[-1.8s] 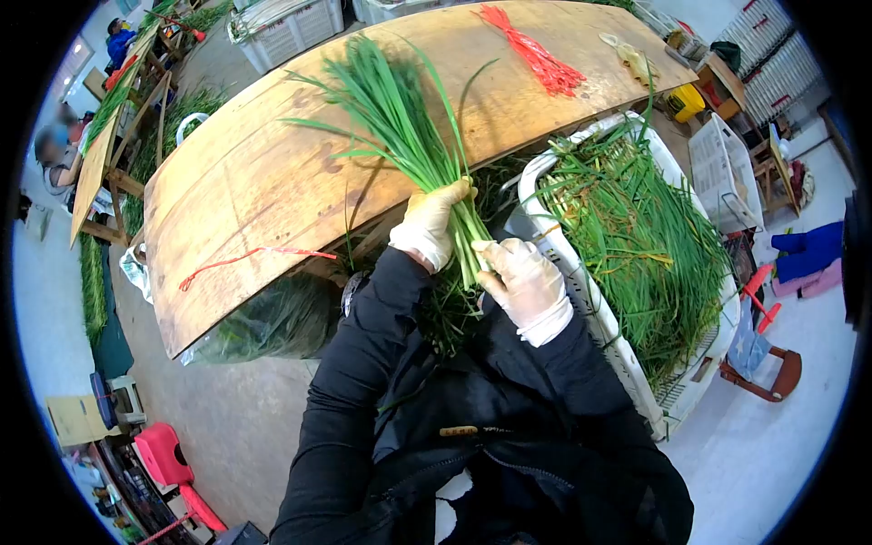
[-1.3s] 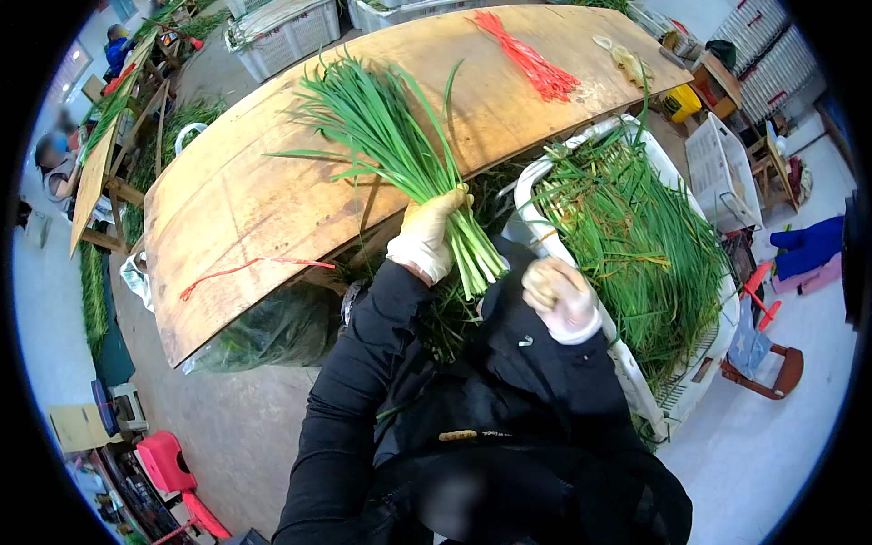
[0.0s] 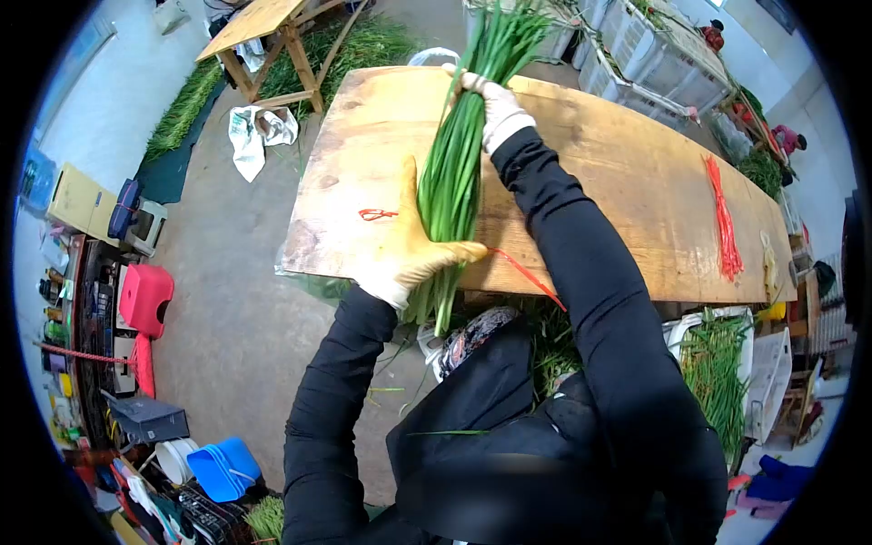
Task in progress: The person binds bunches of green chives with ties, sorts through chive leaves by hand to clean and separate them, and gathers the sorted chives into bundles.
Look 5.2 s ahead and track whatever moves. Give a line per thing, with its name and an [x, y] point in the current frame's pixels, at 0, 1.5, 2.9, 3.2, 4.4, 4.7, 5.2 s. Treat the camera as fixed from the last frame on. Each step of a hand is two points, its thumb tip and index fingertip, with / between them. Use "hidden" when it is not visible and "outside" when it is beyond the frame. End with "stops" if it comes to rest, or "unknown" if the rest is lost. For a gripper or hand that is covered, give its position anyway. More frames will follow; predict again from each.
trimmed green chive bunch: [454, 170] [431, 156] [441, 144] [483, 138] [477, 145] stops
single red tie: [493, 251] [456, 192] [484, 201] stops
left hand: [480, 248]/[419, 159] [446, 223]/[394, 160] [477, 250]/[489, 197] [530, 272]/[541, 211] [694, 396]/[695, 386] stops
right hand: [464, 73]/[452, 70] [463, 196]/[463, 185] [612, 284]/[624, 251] [690, 365]/[706, 343] [710, 381]/[733, 366] [713, 381]/[730, 367] [730, 409]/[748, 401]

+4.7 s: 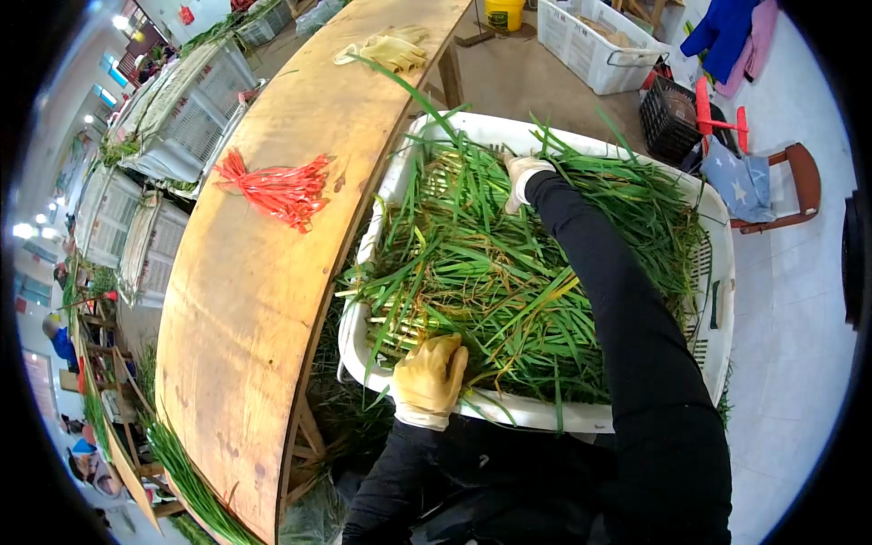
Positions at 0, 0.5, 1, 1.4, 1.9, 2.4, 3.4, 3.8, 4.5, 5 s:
chive bunch with yellowed leaves: [559, 188] [519, 196] [570, 320] [627, 345] [635, 368] [597, 327] [571, 328] [615, 330] [739, 315] [704, 470]
loose green chive bunch: hidden hidden hidden hidden [599, 364] [498, 324] [443, 339] [443, 339] [449, 289] [420, 313]
left hand: [462, 351]/[455, 341] [457, 351]/[448, 341] [478, 325]/[460, 279] [581, 431]/[561, 350] [608, 422]/[606, 388] [501, 420]/[465, 350] [588, 414]/[553, 369] [639, 459]/[650, 400] [498, 366]/[460, 317] outside/[629, 507]
right hand: [514, 211]/[510, 159] [556, 230]/[565, 172] [597, 374]/[594, 328] [648, 361]/[597, 361] [655, 384]/[618, 370] [602, 363]/[573, 343] [593, 384]/[575, 371] [662, 387]/[628, 383] [755, 422]/[743, 403] outside/[685, 515]

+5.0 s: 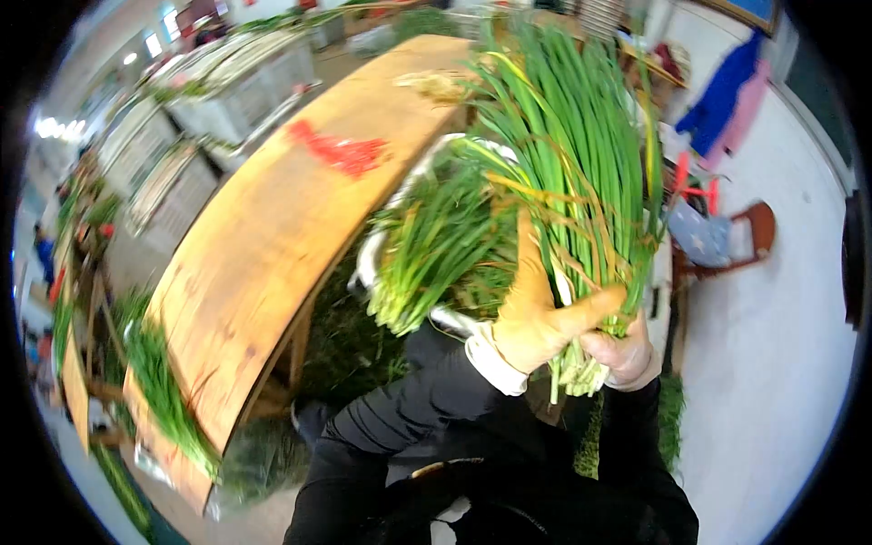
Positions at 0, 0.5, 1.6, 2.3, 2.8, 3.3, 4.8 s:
chive bunch with yellowed leaves: [579, 204] [238, 313] [179, 260] [157, 238] [144, 261] [131, 281] [343, 382]
left hand: [605, 301]/[542, 204] [265, 348]/[234, 326] [170, 243]/[172, 229] [108, 139]/[116, 136] [79, 167]/[90, 129] [74, 194]/[81, 138] [325, 353]/[335, 341]
right hand: [584, 341]/[592, 254] [275, 364]/[282, 315] [181, 279]/[177, 270] [96, 202]/[96, 182] [77, 196]/[73, 182] [73, 196]/[68, 206] unknown

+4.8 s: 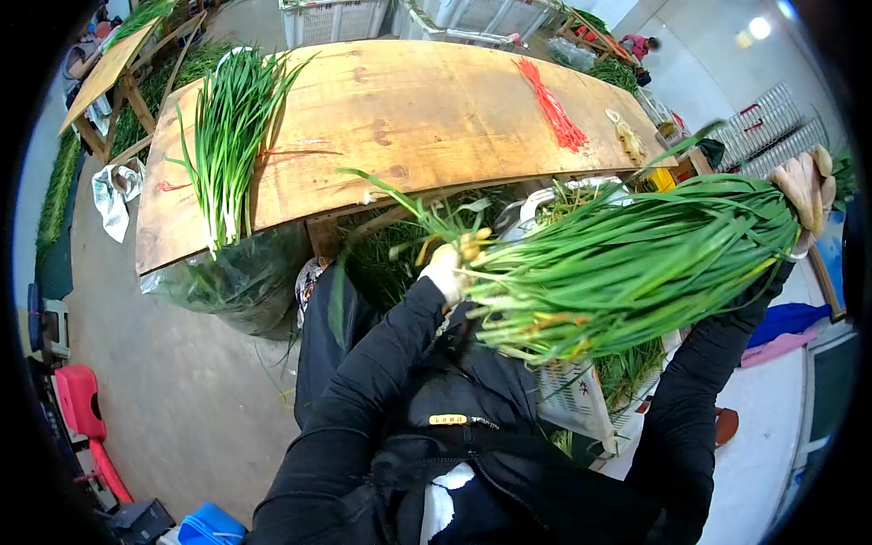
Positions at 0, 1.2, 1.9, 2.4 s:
chive bunch with yellowed leaves: [640, 266] [629, 183] [623, 189] [592, 181]
handful of chive scraps: [443, 229] [420, 271] [443, 238] [438, 214]
left hand: [468, 235]/[486, 234] [435, 255]/[440, 241] [465, 257]/[470, 247] [483, 214]/[479, 205]
right hand: [827, 180]/[820, 170] [740, 120]/[730, 111] [731, 93]/[717, 83] [715, 81]/[702, 73]

